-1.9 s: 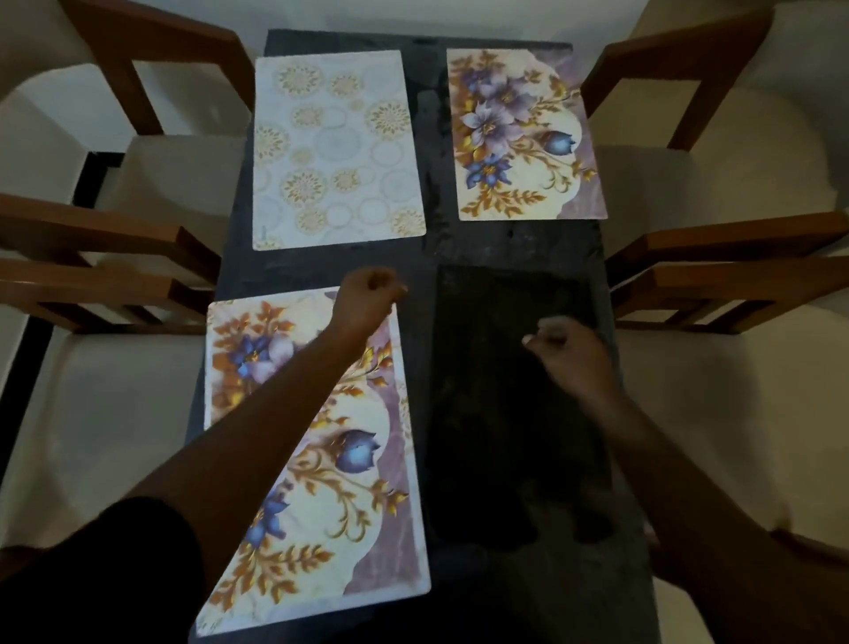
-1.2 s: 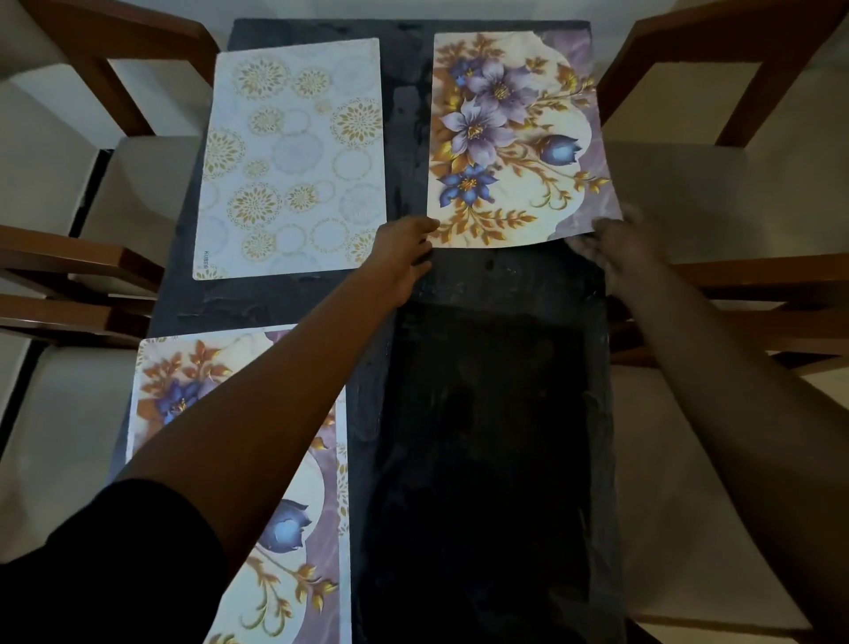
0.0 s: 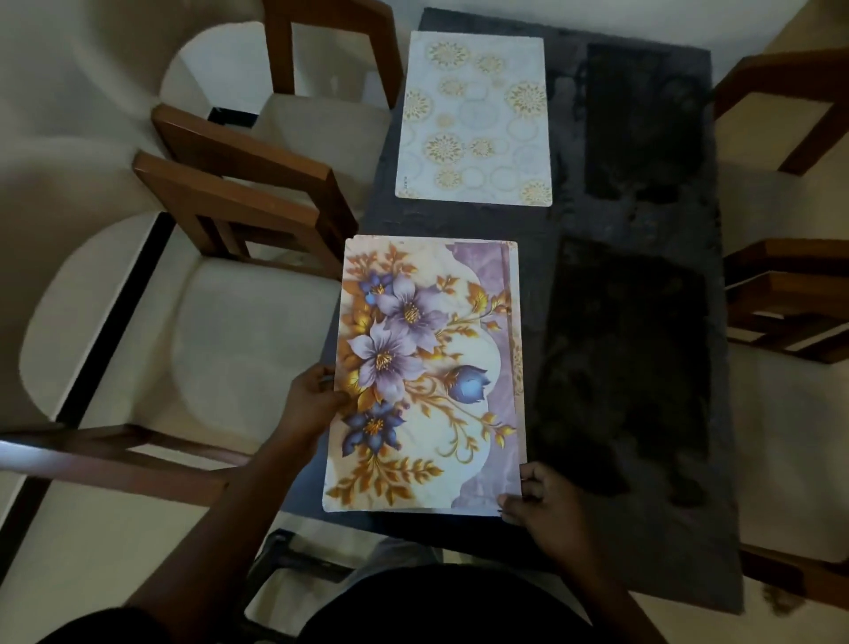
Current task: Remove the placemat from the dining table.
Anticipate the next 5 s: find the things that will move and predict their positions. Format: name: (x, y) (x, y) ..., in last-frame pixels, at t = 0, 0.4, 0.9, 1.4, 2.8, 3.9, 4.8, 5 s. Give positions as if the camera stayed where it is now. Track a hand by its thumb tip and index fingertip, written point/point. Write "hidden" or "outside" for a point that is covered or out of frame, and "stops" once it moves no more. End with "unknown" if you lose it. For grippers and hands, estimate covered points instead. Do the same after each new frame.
white placemat with gold circles: (475, 117) (475, 117) (475, 117) (478, 114) (436, 359) (432, 371) stops
left hand: (351, 406)/(353, 385) (351, 401)/(341, 377) (393, 244)/(393, 241) (410, 174)/(407, 176) (336, 488)/(332, 473) outside outside outside
right hand: (499, 501)/(505, 484) (499, 492)/(511, 487) (534, 346)/(539, 339) (549, 183)/(556, 189) (523, 495)/(525, 480) outside outside outside

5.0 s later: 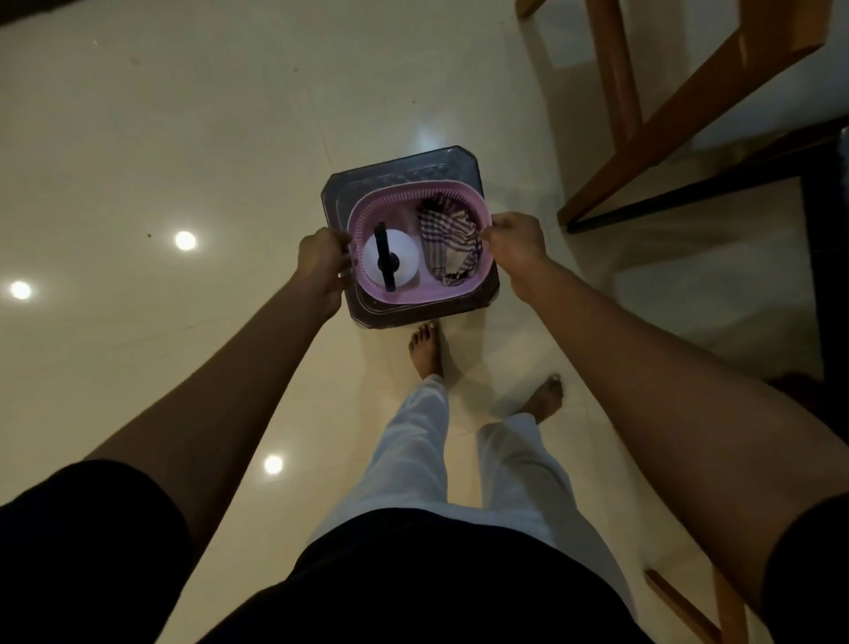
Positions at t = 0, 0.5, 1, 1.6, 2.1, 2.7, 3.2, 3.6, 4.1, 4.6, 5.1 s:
white placemat with gold circles: outside outside outside outside outside outside outside outside (514, 171) (423, 228) (415, 230)
pink plastic basket: (419, 242) (642, 278) outside outside stops
white spray bottle with black nozzle: (389, 259) (634, 288) outside outside stops
checkered cloth: (448, 239) (717, 319) outside outside stops
left hand: (348, 252)/(362, 246) (656, 244)/(671, 254) outside outside outside outside outside (741, 208)/(750, 186) (424, 277)/(421, 254) (363, 312)/(357, 297) (384, 281)/(366, 273)
right hand: (486, 238)/(474, 231) (789, 355)/(793, 343) outside outside outside outside outside outside (642, 317)/(638, 280) (516, 304)/(510, 279) (508, 297)/(512, 281)

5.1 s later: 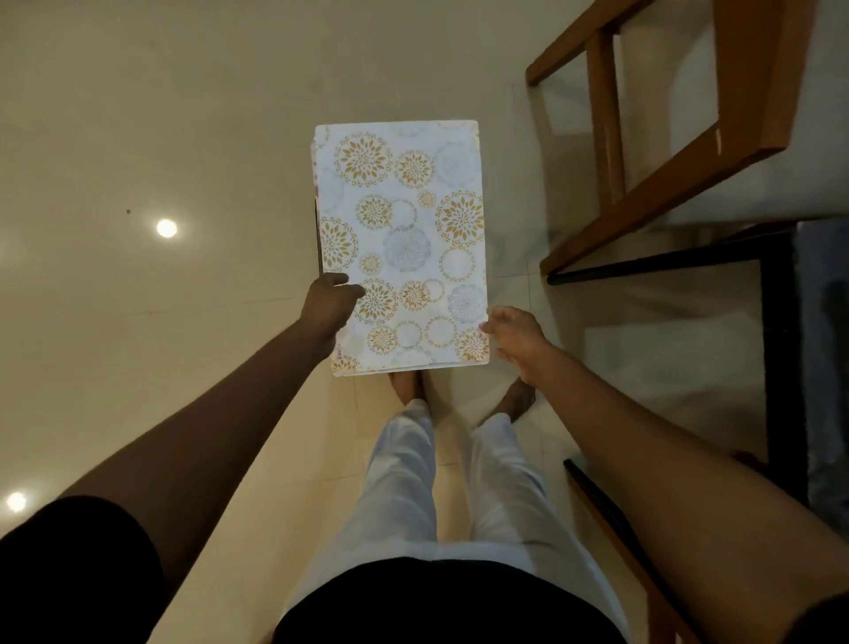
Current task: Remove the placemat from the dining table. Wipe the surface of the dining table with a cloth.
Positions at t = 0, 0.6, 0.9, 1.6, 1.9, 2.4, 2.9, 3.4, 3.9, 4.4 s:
left hand: (362, 290)/(346, 280) (690, 384)/(690, 373) outside outside outside outside outside outside outside outside
right hand: (482, 326)/(488, 312) (743, 463)/(738, 425) outside outside outside outside outside outside outside outside

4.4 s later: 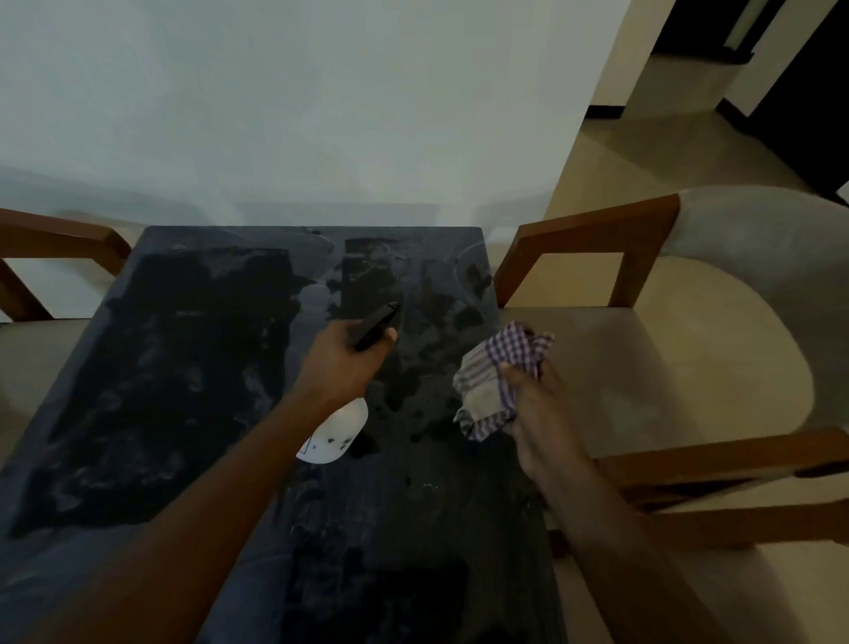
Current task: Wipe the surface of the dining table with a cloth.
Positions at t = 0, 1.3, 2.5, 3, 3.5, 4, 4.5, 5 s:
white spray bottle with black nozzle: (336, 412) (340, 406) (192, 416) (197, 413) (193, 413) (180, 422) (184, 417) (120, 437)
checkered cloth: (499, 380) (385, 266) (325, 262) (389, 295) (289, 323) (402, 237) (180, 320) (341, 361)
left hand: (389, 328)/(381, 356) (382, 316)/(372, 341) (239, 324)/(237, 342) (242, 317)/(238, 335) (239, 313)/(236, 334) (179, 310)/(187, 335) (174, 309)/(176, 314) (114, 330)/(120, 345)
right hand: (503, 365)/(507, 348) (371, 285)/(363, 256) (285, 281)/(300, 249) (359, 317)/(371, 282) (242, 375)/(234, 333) (346, 242)/(388, 220) (182, 355)/(168, 316) (286, 391)/(320, 340)

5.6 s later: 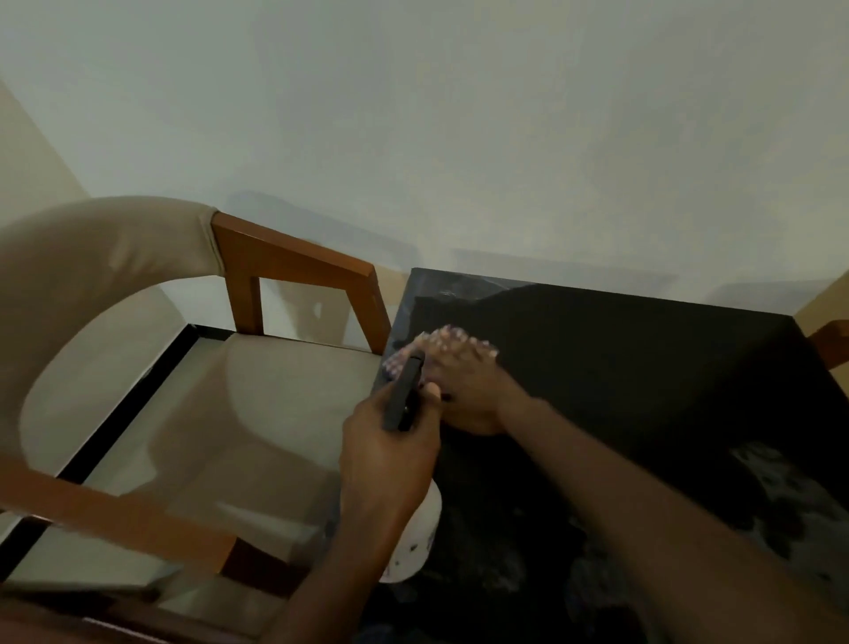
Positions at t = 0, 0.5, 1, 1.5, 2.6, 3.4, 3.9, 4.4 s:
white spray bottle with black nozzle: (411, 515) (409, 506) (414, 507) (409, 507) outside outside outside outside
checkered cloth: (440, 353) (427, 285) (459, 289) (395, 347) (792, 499) (800, 480) outside outside
left hand: (428, 386)/(428, 416) (433, 378)/(433, 407) (441, 374)/(434, 410) (425, 374)/(428, 400) (801, 589)/(793, 623) (802, 610)/(767, 632) (802, 601)/(768, 628) (800, 601)/(763, 636)
right hand: (417, 392)/(414, 346) (383, 307)/(403, 272) (427, 308)/(442, 276) (385, 384)/(380, 340) (742, 529)/(739, 464) (743, 513)/(737, 449) outside outside

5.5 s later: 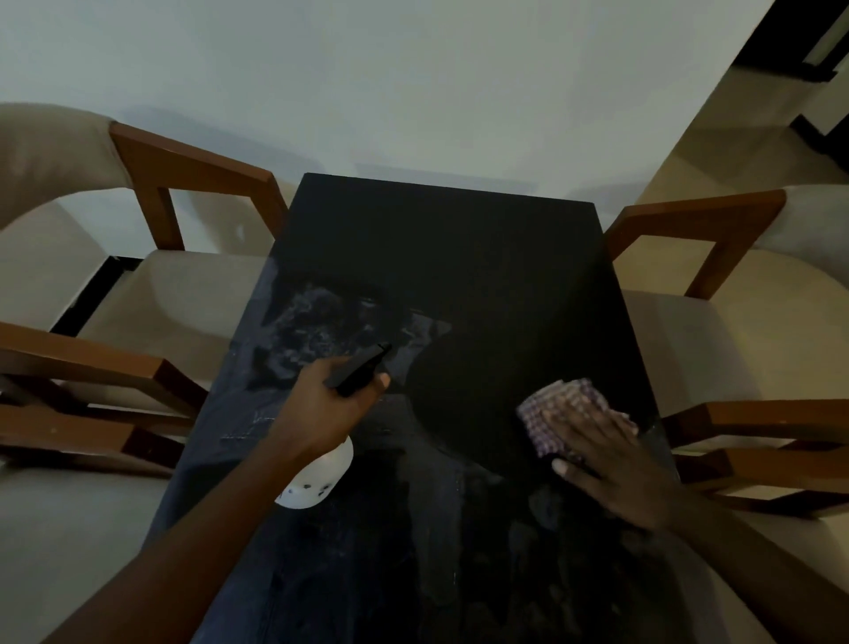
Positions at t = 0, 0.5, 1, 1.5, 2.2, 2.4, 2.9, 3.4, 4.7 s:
white spray bottle with black nozzle: (317, 461) (316, 464) (203, 478) (195, 483) (200, 475) (196, 475) (200, 473) (196, 473) (272, 533)
checkered cloth: (573, 417) (385, 344) (474, 399) (323, 319) (372, 301) (288, 295) (338, 383) (276, 258) (623, 513)
left hand: (383, 374)/(370, 394) (381, 374)/(374, 389) (269, 375)/(261, 400) (252, 371)/(248, 394) (244, 362)/(240, 382) (229, 358)/(226, 391) (226, 356)/(225, 391) (221, 359)/(220, 391) (363, 440)/(348, 458)
right hand: (562, 468)/(550, 412) (350, 396)/(352, 350) (454, 445)/(449, 394) (280, 360)/(298, 315) (335, 330)/(351, 294) (243, 329)/(264, 293) (343, 429)/(320, 390) (238, 287)/(252, 255) (614, 581)/(597, 507)

